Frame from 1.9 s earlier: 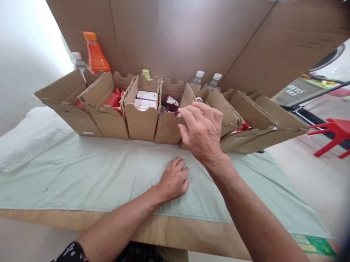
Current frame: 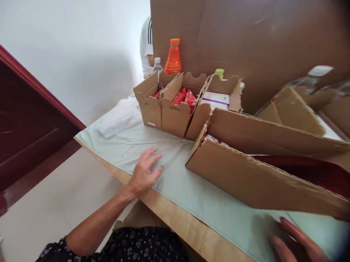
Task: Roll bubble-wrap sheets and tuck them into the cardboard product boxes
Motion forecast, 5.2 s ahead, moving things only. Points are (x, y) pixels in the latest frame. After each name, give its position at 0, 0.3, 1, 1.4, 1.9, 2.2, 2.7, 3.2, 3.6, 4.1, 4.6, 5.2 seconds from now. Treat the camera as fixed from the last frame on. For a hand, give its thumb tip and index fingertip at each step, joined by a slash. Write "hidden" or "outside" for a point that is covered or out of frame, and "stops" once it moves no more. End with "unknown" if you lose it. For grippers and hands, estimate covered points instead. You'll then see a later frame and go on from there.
bubble-wrap sheet: hidden (123, 119) (159, 176) (214, 220) (218, 225) (220, 224) (219, 219) (210, 244) (196, 223) (191, 219) (196, 214) (197, 231)
left hand: (157, 165)/(161, 156) (118, 126)/(119, 122) (148, 184)/(155, 186) outside (181, 229)/(196, 225) (180, 224)/(195, 222) (180, 198)/(193, 206) (172, 213)/(192, 211) (180, 238)/(190, 236) (170, 224)/(180, 210) (178, 211)/(183, 204) (192, 236)/(202, 227)

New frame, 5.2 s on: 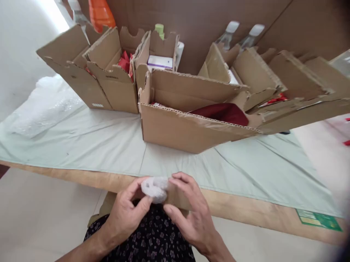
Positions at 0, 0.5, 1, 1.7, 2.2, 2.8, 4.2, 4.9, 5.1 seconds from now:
cardboard box with maroon pouch: (197, 116) (197, 116) (193, 120) (192, 118) (195, 117) (171, 158) (217, 123) (201, 69) (201, 69)
bubble-wrap sheet: (155, 188) (195, 191) (222, 123) (180, 129) (184, 78) stops
left hand: (152, 194)/(158, 183) (172, 186)/(176, 156) (152, 131)/(166, 130) (154, 127)/(166, 125) (147, 136)/(136, 109) (132, 188)/(124, 169) (184, 132)/(183, 112) (175, 127)/(173, 115) (175, 127)/(173, 116)
right hand: (166, 203)/(166, 182) (209, 189)/(201, 192) (234, 109)/(231, 119) (185, 123)/(175, 122) (266, 147)/(268, 133) (206, 187)/(207, 167) (187, 181)/(205, 165) (176, 134)/(178, 118) (183, 130)/(182, 121)

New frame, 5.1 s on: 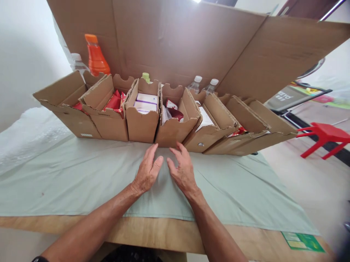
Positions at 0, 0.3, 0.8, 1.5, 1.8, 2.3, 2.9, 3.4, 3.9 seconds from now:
cardboard box with white and purple packs: (144, 111) (144, 111) (144, 111) (144, 111) (144, 123) (191, 201) (186, 148) stops
bubble-wrap sheet: hidden hidden hidden hidden hidden hidden hidden (26, 131) (116, 193)
left hand: (161, 156)/(159, 144) (163, 156)/(160, 145) (162, 157)/(160, 145) (140, 145)/(145, 142) (102, 183)/(105, 175) (132, 219)/(128, 187) (147, 193)/(148, 167) (20, 145)/(17, 141) (96, 239)/(106, 230)
right hand: (169, 158)/(167, 148) (184, 155)/(182, 153) (175, 158)/(172, 150) (146, 121)/(143, 107) (148, 144)/(146, 145) (241, 249)/(243, 211) unknown

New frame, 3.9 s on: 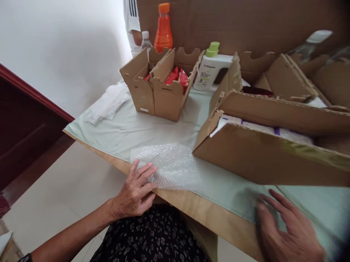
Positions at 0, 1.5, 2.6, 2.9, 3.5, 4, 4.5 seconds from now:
bubble-wrap sheet: (167, 166) (202, 208) (211, 209) (207, 192) (206, 189) (212, 195) (222, 203)
left hand: (150, 192)/(158, 189) (167, 189)/(167, 188) (167, 183)/(166, 186) (175, 177)/(176, 160) (189, 189)/(190, 190) (187, 183)/(192, 175) (191, 181)/(188, 163)
right hand: (260, 204)/(257, 197) (252, 247)/(249, 239) (246, 221)/(264, 210) (253, 205)/(265, 193) (228, 210)/(223, 206) (247, 206)/(247, 208) (281, 230)/(293, 224)

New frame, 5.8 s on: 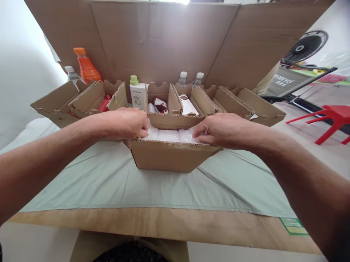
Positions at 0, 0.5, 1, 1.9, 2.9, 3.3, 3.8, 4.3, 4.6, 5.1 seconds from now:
cardboard box with white and purple packs: (172, 144) (172, 144) (175, 142) (108, 152) (151, 165) (102, 152) (119, 142) (131, 113) (131, 104) (131, 104)
bubble-wrap sheet: (171, 135) (134, 102) stops
left hand: (144, 121)/(144, 131) (132, 123)/(134, 117) (150, 161)/(136, 135) (113, 209)/(79, 184) (126, 225)/(101, 192) (117, 216)/(86, 194) (131, 209)/(115, 184) (137, 160)/(136, 138) (135, 159)/(139, 151) (133, 155)/(131, 136)

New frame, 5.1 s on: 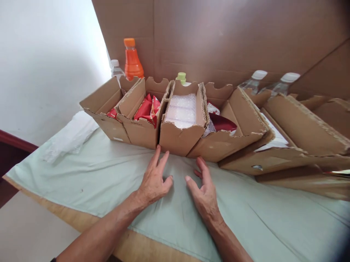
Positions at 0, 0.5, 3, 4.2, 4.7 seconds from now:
bubble-wrap sheet: hidden hidden (94, 222) outside outside
left hand: (168, 176)/(168, 151) (174, 187)/(180, 174) (111, 207)/(107, 211) (136, 209)/(136, 205) (190, 257)/(215, 254)
right hand: (187, 174)/(195, 158) (145, 138)/(144, 114) (240, 230)/(246, 210) outside outside

